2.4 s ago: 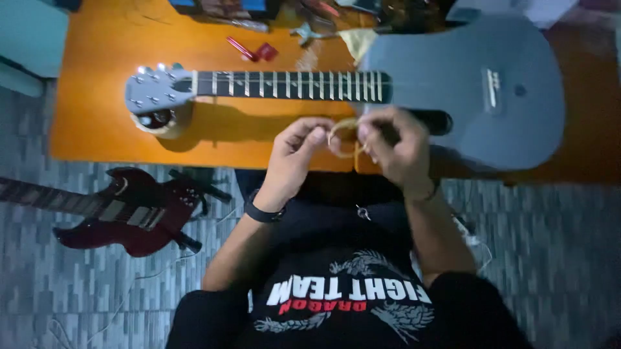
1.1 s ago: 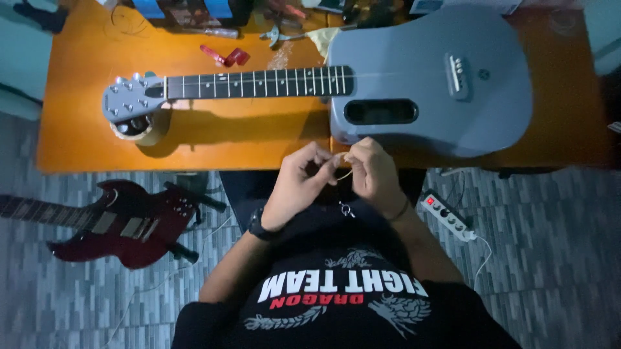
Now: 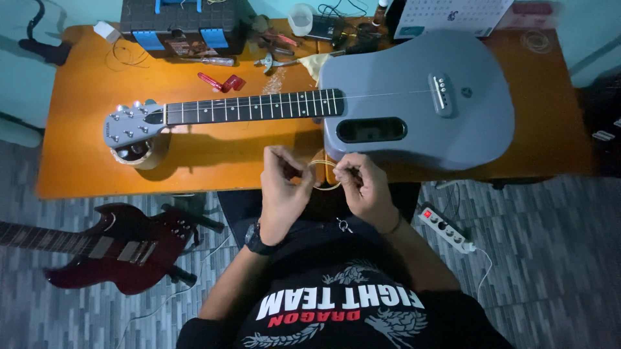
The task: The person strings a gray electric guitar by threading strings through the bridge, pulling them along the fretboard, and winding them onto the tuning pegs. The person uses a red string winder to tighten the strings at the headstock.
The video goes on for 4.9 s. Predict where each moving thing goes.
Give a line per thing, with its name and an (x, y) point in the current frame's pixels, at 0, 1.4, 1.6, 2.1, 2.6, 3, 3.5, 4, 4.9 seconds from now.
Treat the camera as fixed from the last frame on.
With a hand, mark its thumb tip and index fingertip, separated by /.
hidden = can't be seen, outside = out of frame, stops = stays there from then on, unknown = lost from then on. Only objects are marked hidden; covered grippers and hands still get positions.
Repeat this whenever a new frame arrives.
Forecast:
bronze guitar string: (325, 174) (333, 155) (339, 151) (330, 159) (332, 166) (325, 158) (339, 163) (332, 164) (302, 152)
left hand: (308, 167)/(296, 161) (316, 158)/(302, 144) (309, 157)/(272, 128) (313, 150)/(323, 150) (323, 149)/(329, 150) (309, 144)/(314, 144) (326, 152)/(330, 153) (317, 146)/(322, 147) (233, 129)/(248, 127)
right hand: (335, 168)/(337, 163) (350, 153)/(348, 149) (358, 147)/(358, 140) (352, 148)/(347, 147) (332, 171)/(329, 164) (355, 165)/(332, 154) (330, 166)/(329, 156) (347, 169)/(338, 173) (458, 119)/(443, 118)

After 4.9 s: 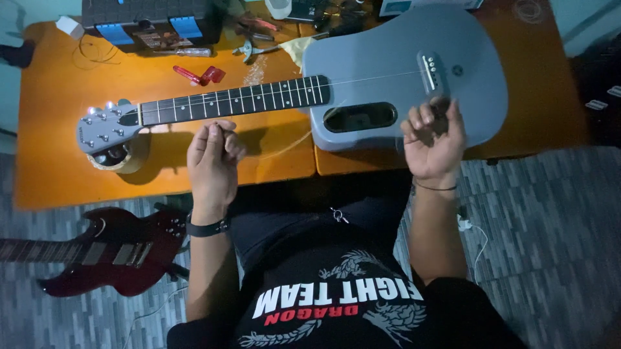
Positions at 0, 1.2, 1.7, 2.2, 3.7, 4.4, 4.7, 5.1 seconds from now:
bronze guitar string: (291, 146) (337, 166) (347, 116) (323, 86) (361, 78) (357, 78) (352, 83) (343, 86)
left hand: (215, 126)/(231, 123) (332, 164)/(338, 173) (202, 143)/(212, 138) (143, 46)/(151, 47) (431, 72)/(437, 67) (432, 74)/(441, 70) (427, 74)/(433, 77) (418, 71)/(431, 67)
right hand: (453, 101)/(437, 101) (341, 167)/(336, 165) (469, 105)/(473, 102) (409, 95)/(413, 92) (462, 93)/(463, 82) (451, 91)/(449, 82) (449, 90)/(448, 73) (448, 99)/(442, 89)

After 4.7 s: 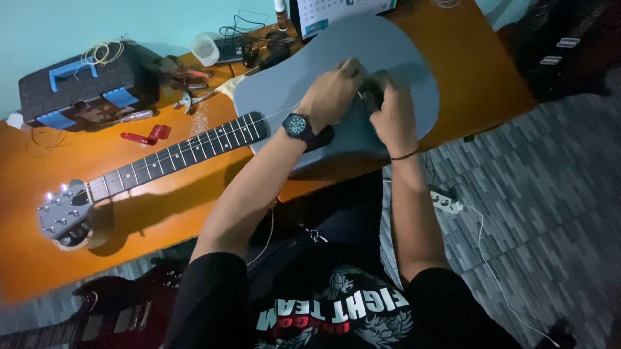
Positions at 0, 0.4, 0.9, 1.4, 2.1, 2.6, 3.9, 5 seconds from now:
bronze guitar string: (283, 110) (278, 113) (236, 135) (228, 142) (252, 135) (244, 136) (243, 146) (254, 132)
left hand: (352, 84)/(359, 84) (343, 83)/(353, 76) (313, 89)/(317, 104) (300, 94)/(300, 107) (269, 145)/(270, 156) (309, 93)/(308, 111) (323, 106)/(327, 117) (338, 82)/(340, 81)
right hand: (374, 94)/(367, 80) (378, 101)/(370, 94) (367, 96)/(363, 89) (166, 114)/(160, 112) (181, 84)/(194, 88) (149, 79)/(154, 82) (244, 48)/(245, 40) (375, 87)/(375, 87)

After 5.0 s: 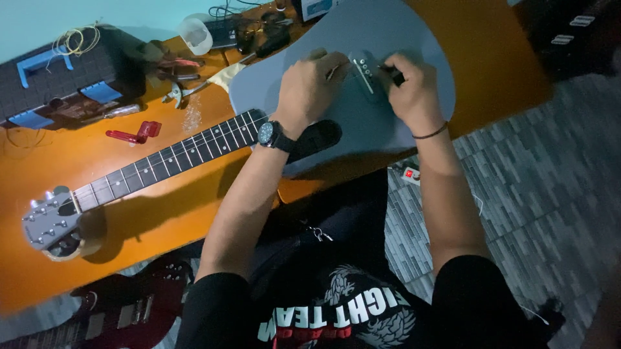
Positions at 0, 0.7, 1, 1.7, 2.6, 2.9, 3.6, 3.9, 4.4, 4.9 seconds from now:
bronze guitar string: (250, 124) (251, 125) (251, 124) (266, 126) (267, 113) (141, 179) (198, 152) (196, 154) (197, 154) (184, 162)
left hand: (342, 67)/(345, 66) (339, 72)/(343, 69) (347, 69)/(346, 66) (337, 59)/(351, 61) (213, 137)/(219, 134) (53, 230)/(64, 233) (24, 234)/(29, 232) (8, 235)/(20, 237) (23, 234)/(29, 238) (24, 238)/(25, 243)
right hand: (382, 71)/(382, 71) (378, 76)/(379, 75) (386, 77)/(371, 74) (386, 89)/(378, 74) (381, 83)/(367, 74) (259, 126)/(250, 105) (115, 188)/(83, 196) (111, 188)/(84, 197) (107, 197)/(70, 201) (22, 235)/(20, 242)

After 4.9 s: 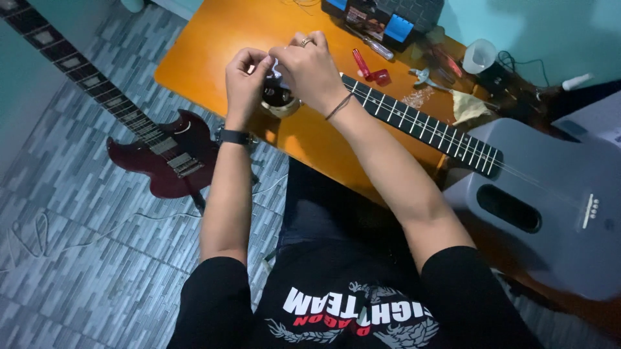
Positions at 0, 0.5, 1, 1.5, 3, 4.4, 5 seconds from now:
bronze guitar string: (427, 129) (420, 126) (422, 126) (425, 125) (428, 124) (426, 126) (443, 143)
left hand: (271, 58)/(268, 62) (269, 60)/(267, 66) (268, 63)/(269, 69) (269, 77)/(271, 72) (272, 77)/(274, 73) (263, 78)/(270, 72) (259, 78)/(263, 77)
right hand: (281, 58)/(275, 60) (271, 62)/(274, 62) (277, 61)/(280, 62) (298, 64)/(286, 67) (294, 66)/(282, 66) (294, 58)/(284, 56) (343, 114)/(343, 87)

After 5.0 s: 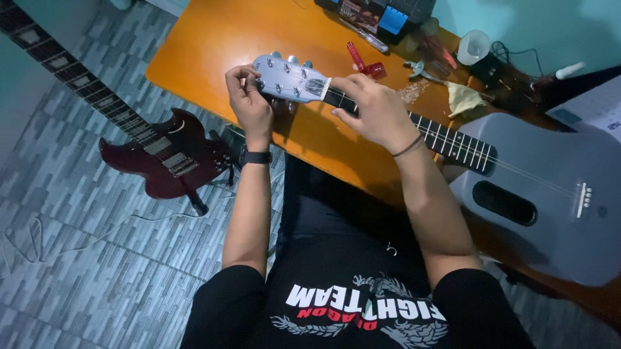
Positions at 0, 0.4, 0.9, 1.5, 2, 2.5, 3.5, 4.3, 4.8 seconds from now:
bronze guitar string: (435, 137) (432, 129) (436, 124) (434, 124) (429, 118) (419, 117) (383, 98) (414, 117) (431, 123)
red string winder: (364, 64) (364, 64) (364, 64) (364, 64) (364, 64) (364, 64) (350, 45) (271, 107) (237, 100)
left hand: (248, 77)/(252, 75) (243, 76)/(251, 76) (254, 76)/(257, 77) (259, 81)/(260, 83) (261, 67)/(259, 73) (270, 92)/(254, 86) (264, 71)/(265, 71) (271, 115)/(278, 98) (282, 114)/(253, 93)
right hand: (334, 110)/(334, 83) (333, 100)/(327, 80) (332, 99)/(329, 65) (303, 94)/(295, 60) (264, 64)/(265, 67) (280, 68)/(272, 57) (347, 53)/(353, 41) (278, 111)/(267, 99) (343, 102)/(329, 58)

